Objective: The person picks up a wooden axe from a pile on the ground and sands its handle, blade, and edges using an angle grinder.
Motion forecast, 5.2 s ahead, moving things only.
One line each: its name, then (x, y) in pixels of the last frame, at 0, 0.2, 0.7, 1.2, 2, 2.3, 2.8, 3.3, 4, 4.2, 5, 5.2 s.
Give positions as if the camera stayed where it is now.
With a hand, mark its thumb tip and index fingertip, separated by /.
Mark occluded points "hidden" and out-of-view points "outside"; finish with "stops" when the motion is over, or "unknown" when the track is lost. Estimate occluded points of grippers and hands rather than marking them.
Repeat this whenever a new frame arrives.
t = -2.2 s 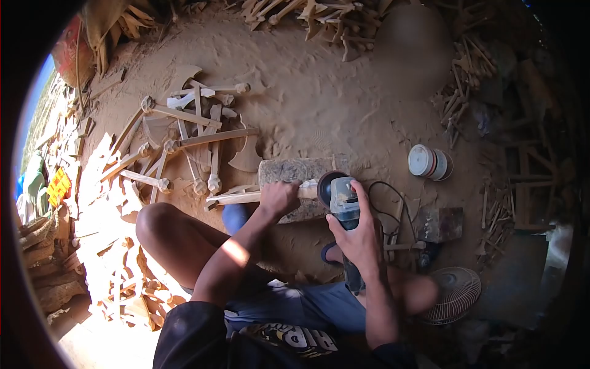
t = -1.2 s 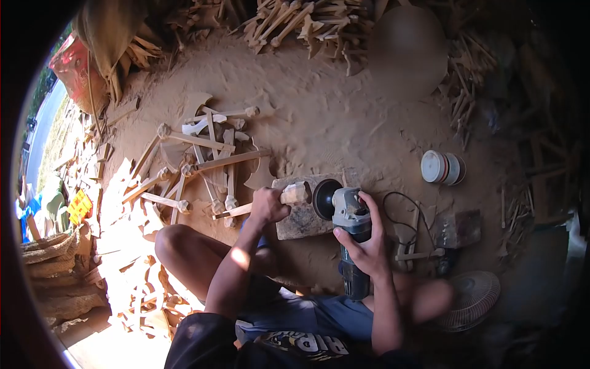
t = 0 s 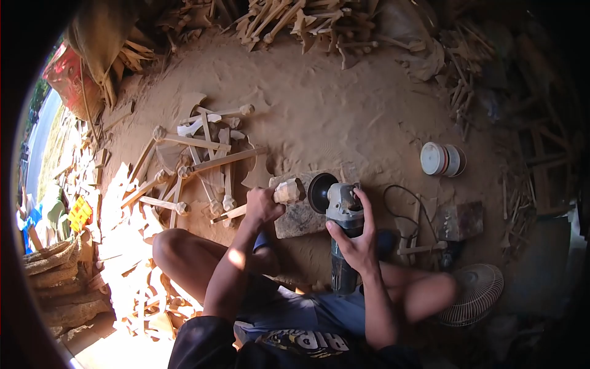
wooden axe: (249, 208) (244, 201) (247, 201) (248, 201) (246, 203) (243, 195) (253, 208) (230, 212) stops
angle grinder: (345, 226) (350, 228) (336, 229) (335, 225) (359, 226) (383, 227) (375, 231) (355, 224) (313, 217) (313, 216) (323, 222) (320, 223)
left hand: (279, 202)/(280, 189) (277, 201)/(277, 189) (276, 211)/(281, 197) (277, 212)/(282, 196) (278, 217)/(275, 208) (289, 203)/(281, 192) (290, 210)/(293, 199) (269, 211)/(265, 208) (268, 214)/(271, 207) stops
right hand: (330, 224)/(355, 190) (338, 227)/(362, 194) (321, 228)/(343, 189) (321, 225)/(340, 188) (345, 221)/(366, 188) (375, 219)/(398, 194) (365, 222)/(387, 197) (344, 223)/(364, 196) (301, 222)/(312, 191) (301, 220)/(313, 191) (310, 225)/(325, 200) (308, 225)/(323, 199)

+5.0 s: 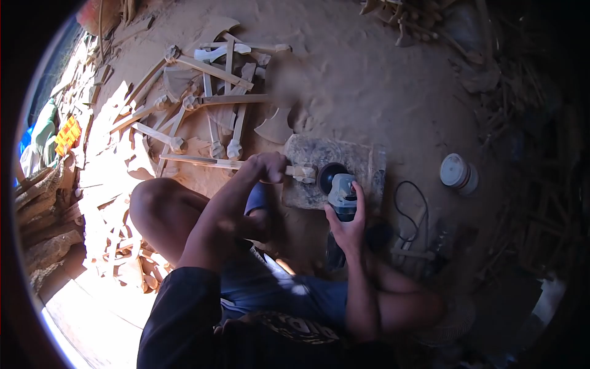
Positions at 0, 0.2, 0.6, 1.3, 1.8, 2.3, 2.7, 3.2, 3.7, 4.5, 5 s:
wooden axe: (232, 165) (233, 166) (232, 166) (237, 169) (239, 167) (236, 167) (237, 167) (237, 167) (237, 168) (241, 129) (239, 127)
angle grinder: (343, 208) (340, 209) (343, 205) (334, 194) (355, 209) (342, 209) (338, 204) (337, 201) (361, 209) (353, 216) (335, 217)
left hand: (277, 177)/(282, 171) (278, 177)/(281, 172) (280, 177)/(279, 172) (280, 178)/(278, 171) (280, 176)/(280, 170) (277, 175)/(280, 170) (281, 175)/(281, 169) (284, 180)/(282, 171) (261, 166)/(245, 162) (261, 123)/(266, 134) (259, 125)/(258, 129)
right hand: (328, 207)/(353, 183) (326, 207)/(351, 182) (329, 201)/(354, 179) (320, 192)/(343, 162) (343, 203)/(371, 179) (330, 202)/(355, 177) (326, 198)/(350, 173) (323, 195)/(349, 168) (353, 200)/(380, 181) (342, 211)/(369, 188) (323, 211)/(348, 186)

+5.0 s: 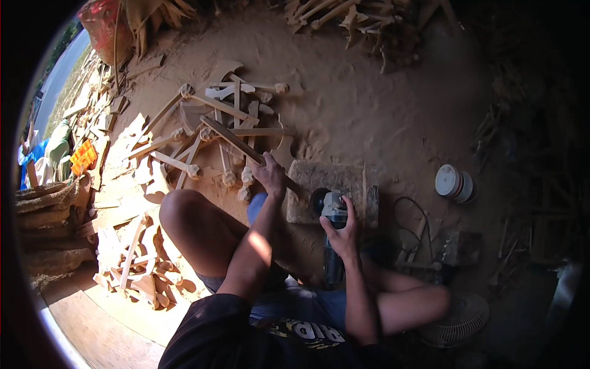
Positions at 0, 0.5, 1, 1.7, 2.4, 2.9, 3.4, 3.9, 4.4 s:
wooden axe: (249, 153) (251, 151) (262, 147) (264, 145) (264, 156) (282, 153) (285, 154) (289, 160) (279, 159)
left hand: (266, 152)/(265, 155) (270, 151)/(268, 152) (274, 147)/(267, 148) (279, 151)/(270, 147) (283, 153)/(278, 151) (298, 153)/(295, 159) (300, 155)/(300, 161) (306, 164)/(303, 167) (297, 156)/(297, 166)
right hand: (323, 218)/(343, 196) (326, 219)/(348, 198) (316, 223)/(338, 199) (315, 228)/(337, 203) (328, 221)/(351, 197) (321, 223)/(343, 199) (322, 221)/(343, 198) (330, 219)/(352, 197) (327, 222)/(350, 199)

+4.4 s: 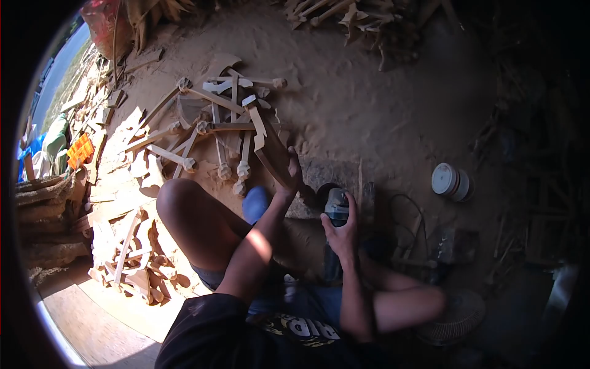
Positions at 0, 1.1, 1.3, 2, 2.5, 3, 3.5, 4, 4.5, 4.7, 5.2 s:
wooden axe: (275, 152) (302, 148) (329, 181) (327, 195) (304, 189) (309, 185) (297, 189) (315, 183) (310, 185) (304, 187) (320, 183)
angle grinder: (336, 219) (380, 235) (391, 238) (398, 229) (316, 214) (292, 207) (315, 201) (364, 187) (362, 188) (313, 202) (311, 204)
left hand: (293, 149)/(292, 160) (311, 162)/(302, 155) (313, 190)/(305, 165) (293, 207)/(302, 217) (260, 190)/(265, 200) stops
right hand: (323, 215)/(346, 193) (393, 219)/(412, 208) (405, 224)/(419, 212) (395, 219)/(422, 208) (305, 221)/(318, 186) (284, 215)/(293, 180) (307, 206)/(317, 175) (354, 186)/(370, 161) (349, 185)/(368, 162) (305, 205)/(317, 172) (304, 209)/(314, 177)

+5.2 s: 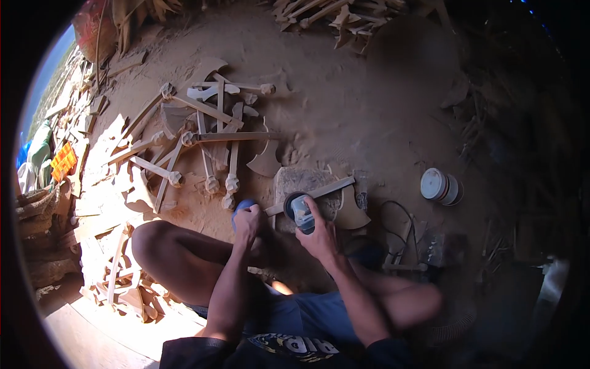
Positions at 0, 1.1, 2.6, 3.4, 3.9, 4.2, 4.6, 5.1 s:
wooden axe: (312, 196) (307, 194) (313, 198) (311, 206) (320, 202) (310, 206) (309, 207) (303, 208)
angle grinder: (306, 222) (427, 206) (303, 226) (296, 234) (316, 224) (371, 208) (361, 210) (354, 216)
left hand: (253, 206)/(255, 214) (269, 224)/(275, 208) (258, 209)/(261, 216) stops
right hand: (299, 228)/(309, 194) (420, 192)/(451, 177) (298, 233)/(305, 199) (291, 242)/(297, 208) (312, 232)/(321, 200) (363, 206)/(380, 183) (357, 212)/(371, 187) (348, 218)/(364, 191)

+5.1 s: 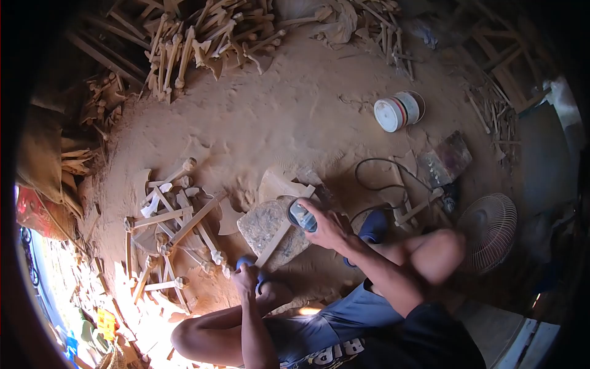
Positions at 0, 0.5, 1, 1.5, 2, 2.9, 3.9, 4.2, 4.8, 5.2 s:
wooden axe: (279, 237) (282, 230) (288, 221) (266, 204) (224, 236) (215, 211) stops
angle grinder: (311, 222) (319, 208) (358, 194) (427, 196) (410, 198) (320, 234) (286, 248) (280, 243) (282, 245) (285, 247)
left hand: (244, 264)/(254, 268) (242, 262)/(251, 269) (262, 250)/(250, 244) (248, 195)/(273, 193) (198, 222)/(208, 175) (245, 229)/(229, 212) (237, 223)/(227, 211) (238, 224)/(229, 212) (231, 223)/(223, 213) (230, 221)/(221, 211)
right hand: (307, 228)/(302, 196) (316, 210)/(317, 180) (347, 195)/(361, 160) (415, 189)/(441, 148) (396, 194)/(425, 150) (310, 243)/(307, 204) (283, 257)/(272, 221) (276, 250)/(266, 215) (279, 253)/(266, 219) (283, 253)/(269, 221)

